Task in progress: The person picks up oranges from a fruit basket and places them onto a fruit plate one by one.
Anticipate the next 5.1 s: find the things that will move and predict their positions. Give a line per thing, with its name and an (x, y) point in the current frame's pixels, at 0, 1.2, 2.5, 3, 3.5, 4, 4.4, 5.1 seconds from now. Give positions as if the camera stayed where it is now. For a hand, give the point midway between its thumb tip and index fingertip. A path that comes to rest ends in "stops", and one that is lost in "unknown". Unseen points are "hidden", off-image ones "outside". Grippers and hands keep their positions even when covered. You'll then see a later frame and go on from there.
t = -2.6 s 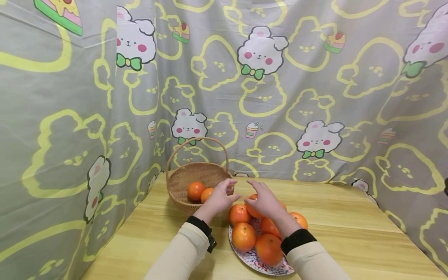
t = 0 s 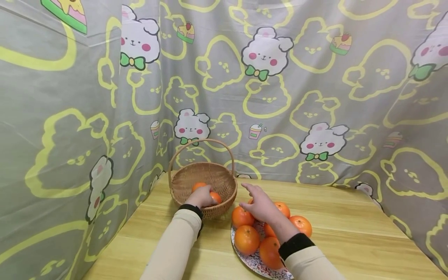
orange: (214, 199) (216, 189) (258, 192) (281, 197) (293, 206) (293, 207) (292, 206) (289, 207)
left hand: (219, 198) (222, 186) (263, 188) (284, 195) (295, 203) (295, 204) (295, 204) (291, 199)
right hand: (245, 194) (239, 195) (264, 193) (286, 197) (297, 206) (297, 207) (296, 205) (293, 200)

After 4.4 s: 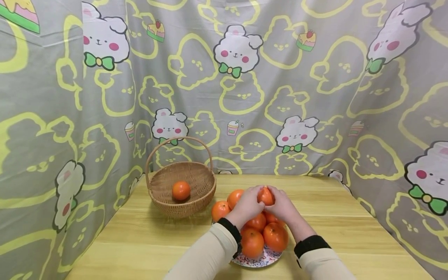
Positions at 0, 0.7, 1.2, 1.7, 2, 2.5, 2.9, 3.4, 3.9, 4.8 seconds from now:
orange: (181, 191) (181, 191) (181, 191) (181, 191) (181, 189) (181, 188) (183, 189) (184, 193) (189, 197) (194, 193)
left hand: (269, 195) (264, 191) (240, 181) (210, 175) (194, 175) (188, 184) (189, 187) (192, 189) (196, 193) (200, 188)
right hand: (270, 196) (267, 191) (255, 184) (233, 181) (224, 181) (223, 181) (225, 183) (223, 185) (221, 189) (216, 192)

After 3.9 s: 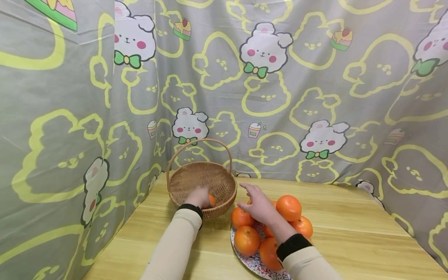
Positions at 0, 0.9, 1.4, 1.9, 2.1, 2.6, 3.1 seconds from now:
orange: (209, 200) (214, 196) (222, 186) (243, 192) (251, 194) (264, 213) hidden
left hand: (216, 196) (221, 192) (230, 182) (249, 187) (257, 191) (268, 209) unknown
right hand: (243, 194) (238, 197) (237, 190) (250, 190) (258, 194) (272, 212) unknown

